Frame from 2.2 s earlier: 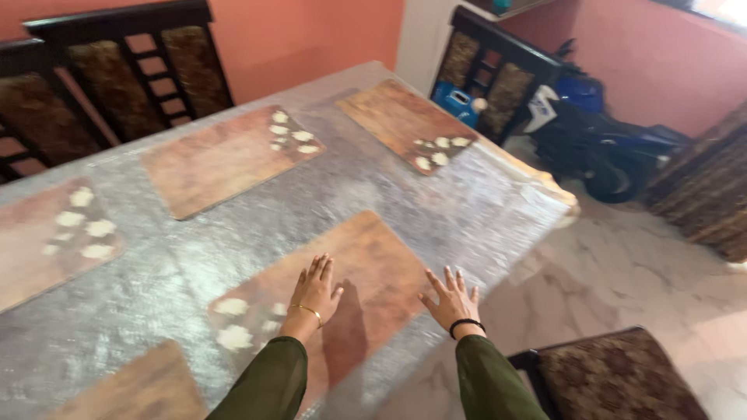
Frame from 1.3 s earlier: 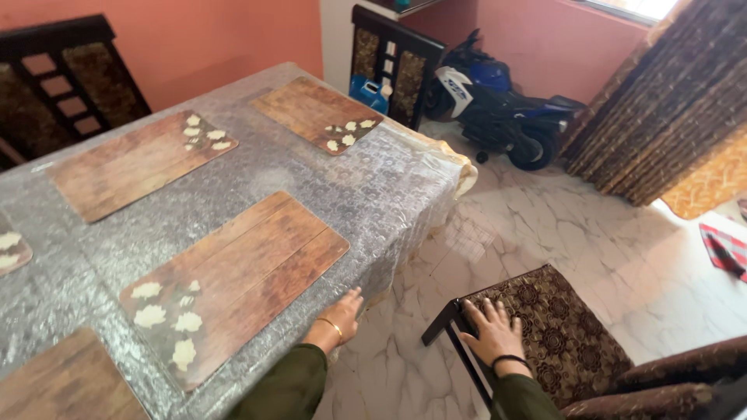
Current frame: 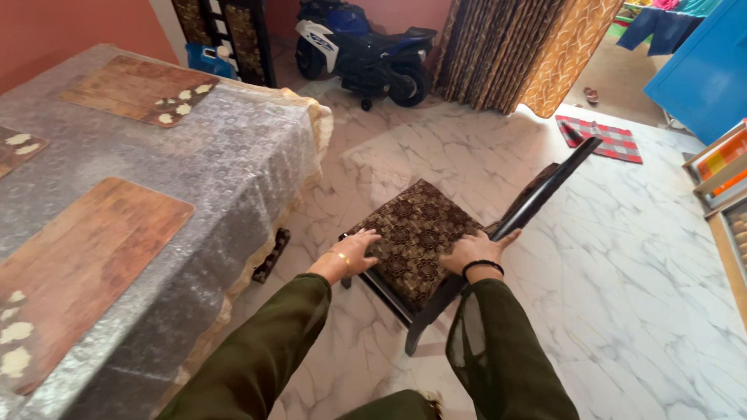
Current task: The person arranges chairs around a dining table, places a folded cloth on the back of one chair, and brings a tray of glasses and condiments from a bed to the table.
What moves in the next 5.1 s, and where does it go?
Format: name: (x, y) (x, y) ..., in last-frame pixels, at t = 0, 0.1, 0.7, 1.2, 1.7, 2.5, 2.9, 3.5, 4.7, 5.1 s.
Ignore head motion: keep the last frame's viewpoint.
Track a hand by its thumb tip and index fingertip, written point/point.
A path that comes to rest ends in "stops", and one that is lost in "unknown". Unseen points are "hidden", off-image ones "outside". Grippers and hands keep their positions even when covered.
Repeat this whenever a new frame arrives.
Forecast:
dark wooden chair with brown floral upholstery: (426, 245) (423, 246) (429, 231) (425, 231) (436, 236) (494, 241) (497, 263) (478, 283) (398, 281) (350, 289)
left hand: (376, 260)/(379, 234) (400, 249)/(401, 225) (484, 252)/(468, 231) (458, 244)/(442, 256) (443, 261)/(426, 249) (469, 242)/(429, 270) (475, 286)/(437, 293) (473, 336)/(457, 346) (349, 385)/(327, 367) (271, 406)/(253, 383)
right hand: (445, 259)/(460, 265) (449, 239)/(459, 235) (480, 217)/(481, 199) (463, 215)/(467, 204) (450, 245)/(440, 235) (519, 233)/(471, 212) (524, 216)/(511, 203) (467, 207)/(457, 207) (386, 206)/(365, 200) (343, 211)/(317, 202)

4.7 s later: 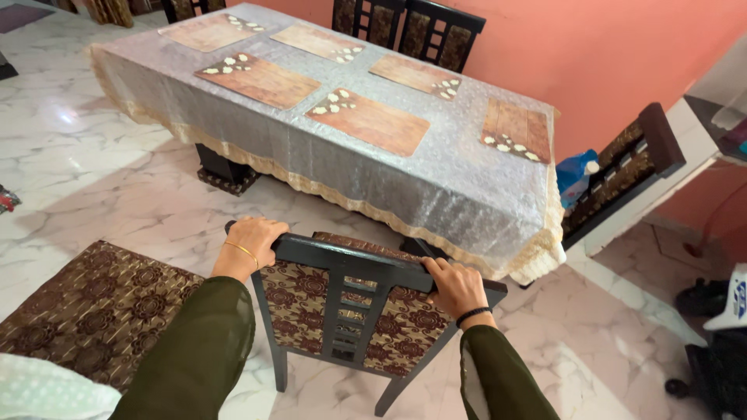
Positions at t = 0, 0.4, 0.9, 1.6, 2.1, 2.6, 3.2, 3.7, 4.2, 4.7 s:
dark wooden chair with brown floral upholstery: (354, 303) (345, 261) (326, 224) (313, 218) (314, 219) (326, 203) (324, 184) (316, 185) (309, 185) (314, 179)
left hand: (269, 255)/(280, 235) (265, 210)/(277, 196) (261, 169)/(272, 158) (256, 163)/(268, 154) (256, 186)/(260, 163) (267, 161)/(275, 140) (275, 144)/(280, 124) (269, 146)/(275, 127) (259, 148)/(265, 127) (268, 140)/(271, 121)
right hand: (434, 292)/(426, 260) (419, 253)/(413, 220) (397, 219)/(395, 190) (386, 220)/(385, 190) (385, 222)/(383, 195) (391, 196)/(390, 171) (387, 183)/(388, 156) (378, 187)/(381, 161) (372, 189)/(375, 163) (380, 181)/(385, 152)

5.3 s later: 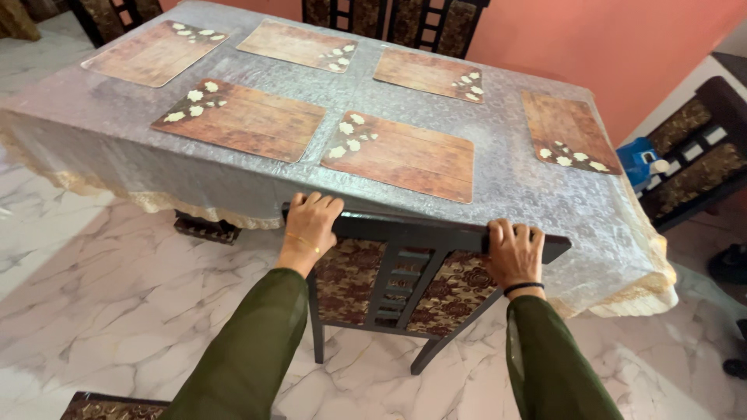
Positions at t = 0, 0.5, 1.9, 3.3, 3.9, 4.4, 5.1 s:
dark wooden chair with brown floral upholstery: (402, 280) (387, 275) (387, 250) (381, 252) (384, 257) stops
dark wooden chair with brown floral upholstery: (117, 408) (117, 408) (117, 408) (117, 408) (117, 408) (117, 408) outside
left hand: (326, 227)/(336, 210) (313, 218)/(320, 192) (319, 201)/(325, 171) (309, 193)/(315, 167) (285, 294)/(296, 252) outside/(122, 408) outside
right hand: (482, 258)/(491, 225) (475, 241)/(469, 219) (471, 217)/(464, 197) (452, 239)/(457, 195) (418, 272)/(434, 216) (297, 362)/(281, 305) outside

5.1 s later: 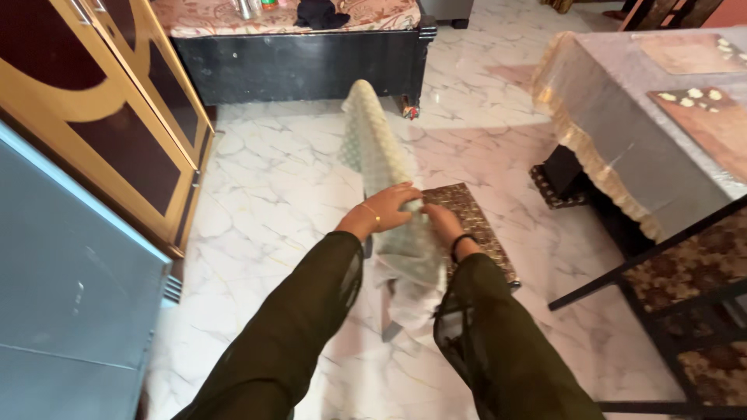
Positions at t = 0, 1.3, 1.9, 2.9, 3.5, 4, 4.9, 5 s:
dark wooden chair with brown floral upholstery: (449, 239) (450, 286) (461, 292) (402, 316) (388, 312) (411, 307) (471, 291) (480, 289)
pale green dotted towel: (391, 198) (402, 215) (364, 242) (229, 299) (188, 322) (230, 322) (362, 280) (377, 270)
left hand: (409, 213)/(422, 195) (405, 212)/(412, 213) (378, 248)/(402, 243) (230, 295)/(253, 295) (197, 321)/(217, 320) (195, 331)/(220, 327) (353, 281)/(372, 282) (367, 272)/(385, 274)
right hand: (416, 229)/(434, 212) (427, 258)/(458, 231) (400, 284)/(412, 273) (231, 351)/(253, 322) (204, 371)/(222, 346) (210, 369)/(230, 353) (370, 320)/(381, 304) (382, 311)/(393, 299)

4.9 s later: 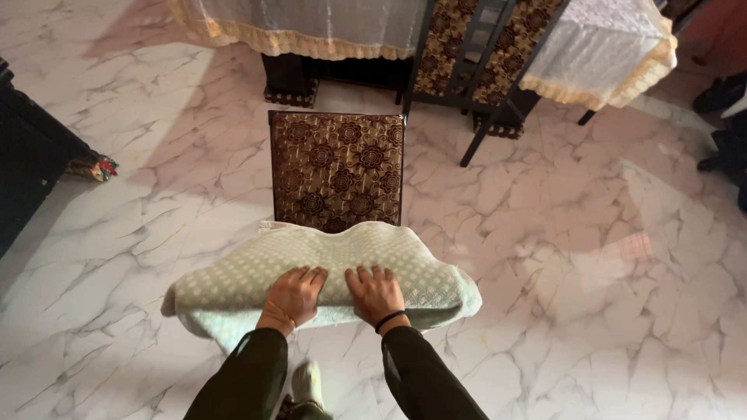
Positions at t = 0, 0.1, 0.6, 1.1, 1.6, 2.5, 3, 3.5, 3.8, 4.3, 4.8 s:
dark wooden chair with brown floral upholstery: (336, 198) (338, 186) (328, 183) (297, 110) (297, 75) (302, 16) (297, 13) (298, 13) (302, 10) (303, 10) (309, 12)
pale green dotted towel: (329, 274) (328, 255) (321, 261) (299, 181) (310, 124) (308, 11) (305, 7) (308, 10) (310, 8) (315, 5) (317, 6)
left hand: (310, 291)/(323, 270) (309, 271)/(321, 253) (286, 266)/(291, 247) (288, 212)/(295, 182) (293, 112)/(308, 103) (283, 8)/outside (284, 5)/outside (284, 0)/outside outside outside outside
right hand: (361, 287)/(352, 269) (359, 271)/(352, 255) (327, 256)/(323, 240) (335, 202)/(322, 185) (353, 116)/(334, 107) (345, 15)/outside (349, 7)/outside (350, 12)/outside (349, 15)/outside (353, 10)/outside (353, 5)/outside

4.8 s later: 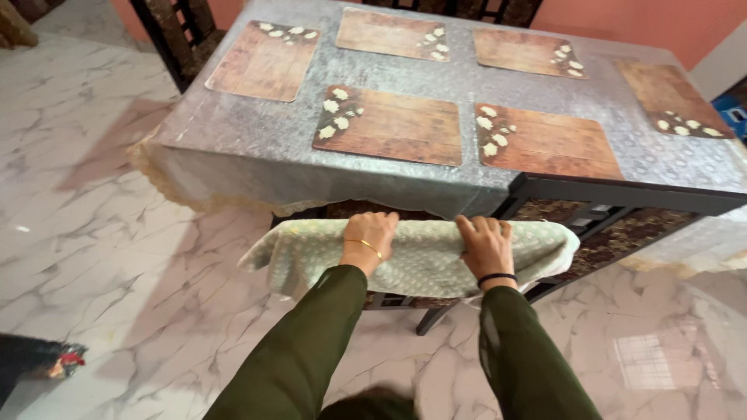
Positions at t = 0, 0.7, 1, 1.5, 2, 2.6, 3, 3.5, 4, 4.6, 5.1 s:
dark wooden chair with brown floral upholstery: (403, 262) (401, 273) (399, 263) (411, 236) (404, 226) (402, 231) (399, 230) (404, 234) (395, 231) (340, 228) hidden
pale green dotted towel: (414, 254) (409, 261) (404, 246) (418, 215) (409, 195) (407, 197) (404, 203) (403, 202) (399, 199) (410, 190) (410, 190)
left hand: (384, 238)/(387, 227) (377, 255)/(381, 230) (375, 243)/(379, 214) (396, 209)/(399, 181) (381, 192)/(386, 159) (380, 189)/(383, 164) (376, 192)/(377, 171) (372, 189)/(377, 171) (355, 189)/(368, 148) (248, 196)/(248, 174) (216, 139)/(220, 130)
right hand: (462, 250)/(458, 219) (470, 248)/(456, 229) (463, 238)/(450, 218) (477, 202)/(465, 181) (463, 189)/(452, 167) (456, 201)/(450, 169) (456, 199)/(446, 175) (456, 198)/(443, 176) (403, 199)/(422, 167) (323, 141)/(348, 134) (339, 134)/(356, 123)

